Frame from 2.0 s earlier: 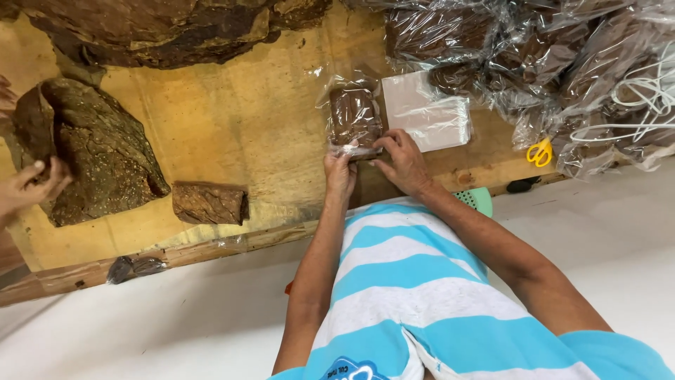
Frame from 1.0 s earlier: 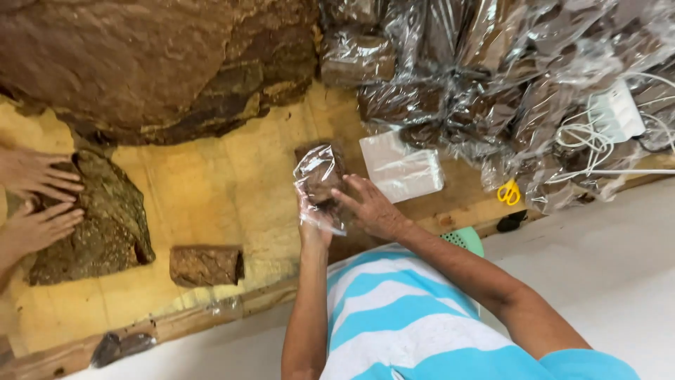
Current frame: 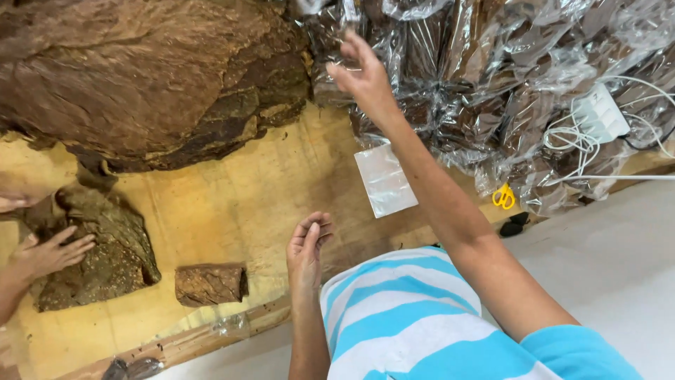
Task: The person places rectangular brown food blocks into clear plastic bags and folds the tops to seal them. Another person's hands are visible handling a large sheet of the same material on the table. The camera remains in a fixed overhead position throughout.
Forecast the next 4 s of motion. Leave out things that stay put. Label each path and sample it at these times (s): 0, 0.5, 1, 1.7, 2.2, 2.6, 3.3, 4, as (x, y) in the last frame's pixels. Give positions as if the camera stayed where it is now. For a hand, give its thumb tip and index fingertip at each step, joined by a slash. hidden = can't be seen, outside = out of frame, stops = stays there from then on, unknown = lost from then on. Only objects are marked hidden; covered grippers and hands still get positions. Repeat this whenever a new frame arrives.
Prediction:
clear plastic bag: hidden hidden hidden (382, 178) (376, 182) (370, 182) (334, 177) (313, 182)
left hand: (315, 226)/(319, 216) (324, 214)/(326, 205) (335, 215)/(337, 207) (370, 212)/(375, 197) (364, 206)/(364, 205) (364, 206)/(360, 202) (324, 205)/(323, 205) (276, 208)/(272, 210)
right hand: (326, 66)/(346, 30) (403, 197)/(413, 175) (408, 199)/(408, 196) (369, 216)/(368, 210) (389, 183)/(382, 187) (371, 201)/(380, 175) (351, 221)/(341, 195) (366, 188)/(366, 179)

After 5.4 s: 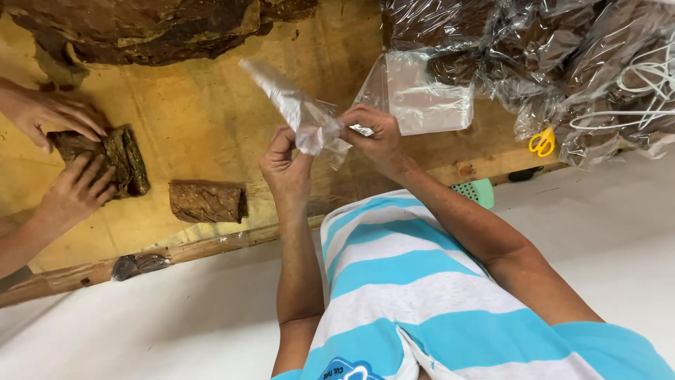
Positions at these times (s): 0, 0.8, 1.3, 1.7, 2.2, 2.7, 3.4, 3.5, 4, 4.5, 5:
clear plastic bag: (297, 108) (340, 125) (330, 123) (324, 130) (318, 153) (258, 125) (253, 126) (248, 130) (280, 165) (289, 142) (302, 127)
clear plastic bag: hidden hidden hidden hidden (362, 162) (386, 32) (334, 53) (339, 62) stops
left hand: (320, 135)/(314, 135) (319, 138)/(254, 80) (313, 127)/(307, 125) (299, 123)/(279, 102) (264, 130)/(268, 129) (174, 172)/(190, 173) (189, 171)/(198, 169) (194, 168)/(199, 165) (272, 161)/(274, 168) (206, 156)/(212, 162) (225, 136)/(230, 143)
right hand: (333, 131)/(334, 129) (347, 123)/(351, 115) (365, 126)/(366, 118) (353, 124)/(369, 128) (350, 124)/(354, 129) (428, 53)/(431, 64) (360, 104)/(347, 88) (376, 90)/(368, 80) (308, 152)/(307, 138) (381, 100)/(380, 94) (376, 104)/(379, 98)

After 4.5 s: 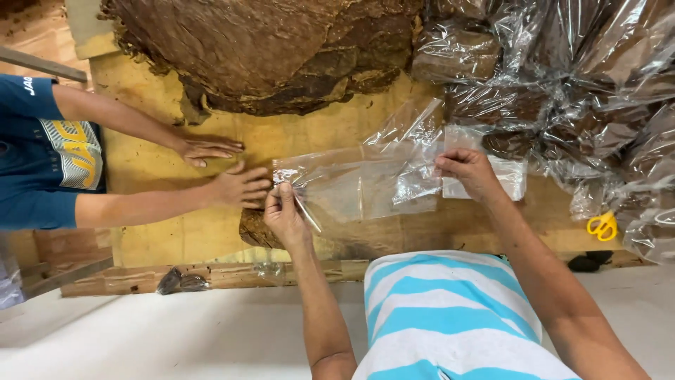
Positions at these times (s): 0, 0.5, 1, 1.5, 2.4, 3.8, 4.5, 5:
clear plastic bag: (353, 183) (364, 174) (373, 181) (400, 166) (401, 180) (401, 191) (396, 182) (409, 174)
left hand: (287, 183)/(290, 188) (301, 172)/(303, 178) (308, 168)/(313, 173) (405, 188)/(397, 178) (406, 189)/(400, 190) (386, 184)/(388, 180) (379, 168)/(387, 169) (450, 203)/(451, 194)
right hand: (438, 160)/(438, 155) (433, 163)/(436, 159) (436, 165)/(439, 171) (417, 173)/(423, 177) (415, 184)/(421, 190) (416, 178)/(423, 184) (415, 179)/(435, 164) (425, 158)/(406, 162)

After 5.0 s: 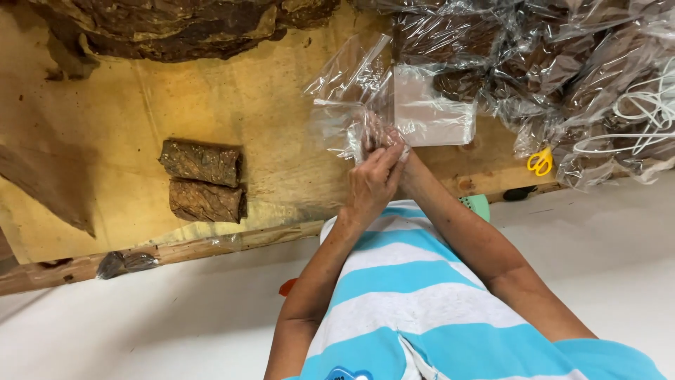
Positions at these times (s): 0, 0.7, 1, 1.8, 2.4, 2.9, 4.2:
greenish-brown speckled folded block: (200, 163) (200, 163) (200, 163) (209, 166) (275, 172) (330, 176) (331, 157)
clear plastic bag: (359, 129) (381, 130) (379, 135) (348, 112) (334, 104) (322, 97) (311, 93)
left hand: (404, 159)/(405, 149) (375, 141)/(362, 123) (329, 110)/(335, 114) (209, 180)/(206, 151) (283, 173)/(263, 137) (337, 166)/(321, 143) (337, 161)/(320, 135)
right hand: (374, 108)/(355, 115) (402, 94)/(363, 88) (403, 104)/(374, 97) (388, 154)/(393, 141) (344, 131)/(343, 124) (331, 137)/(326, 129) (343, 153)/(352, 140)

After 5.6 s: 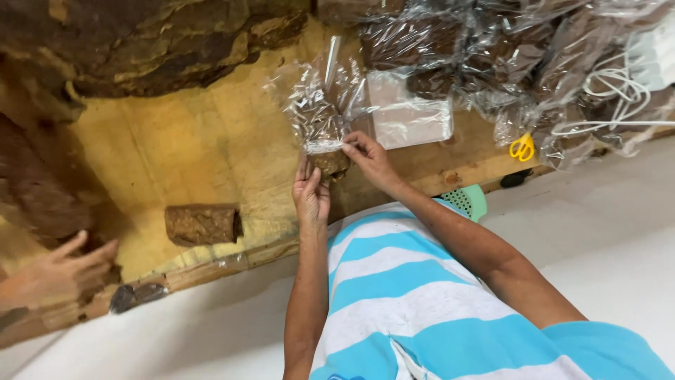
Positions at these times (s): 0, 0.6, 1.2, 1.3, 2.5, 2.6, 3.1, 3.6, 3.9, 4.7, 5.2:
greenish-brown speckled folded block: (323, 139) (323, 115) (327, 112) (329, 112) (350, 126) (347, 123) (349, 129) (307, 124) outside hidden hidden
clear plastic bag: (311, 106) (322, 99) (332, 104) (335, 105) (352, 127) (350, 126) (348, 142) (307, 135) outside hidden hidden
clear plastic bag: (332, 72) (332, 72) (332, 72) (332, 72) (332, 72) (332, 72) (332, 72) (332, 72) (332, 72) (332, 72) (327, 88)
left hand: (320, 166)/(305, 151) (331, 157)/(323, 148) (315, 160)/(305, 149) (314, 160)/(306, 151) (340, 170)/(339, 165) (334, 169)/(332, 163) (340, 167)/(337, 170) (294, 139)/(288, 130) outside (302, 127)/(296, 119) (321, 123)/(311, 109)
right hand: (343, 143)/(342, 138) (335, 155)/(332, 149) (322, 167)/(319, 165) (324, 169)/(320, 166) (339, 191)/(336, 184) (336, 196)/(334, 190) (329, 215)/(333, 212) (363, 174)/(363, 169) (386, 160)/(382, 159) (402, 144)/(410, 116) (403, 144)/(408, 117)

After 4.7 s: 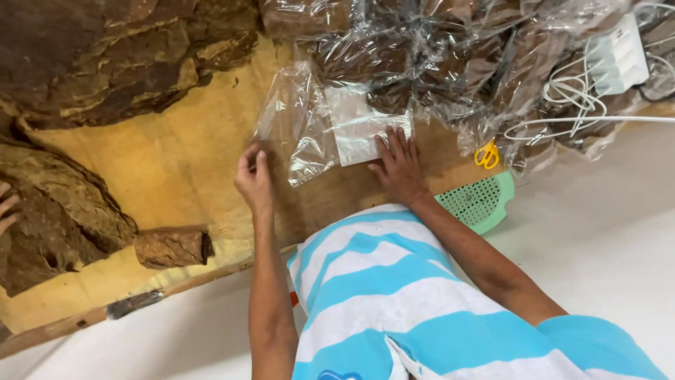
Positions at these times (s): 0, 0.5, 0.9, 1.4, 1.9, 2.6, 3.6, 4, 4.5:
clear plastic bag: (285, 111) (282, 117) (283, 124) (288, 149) (279, 173) (290, 168) (306, 186) (305, 191) (311, 192)
left hand: (263, 154)/(256, 145) (285, 145)/(273, 133) (260, 145)/(262, 147) (269, 167)/(278, 173) (233, 172)/(237, 168) (289, 176)/(285, 173) (294, 175)/(285, 170) (315, 180)/(309, 176) (289, 179)/(287, 180)
right hand: (369, 164)/(375, 136) (371, 162)/(374, 136) (372, 164)/(374, 136) (309, 159)/(322, 104) (315, 152)/(322, 153) (309, 166)/(302, 132) (311, 172)/(319, 171) (317, 173)/(319, 177) (333, 161)/(331, 170)

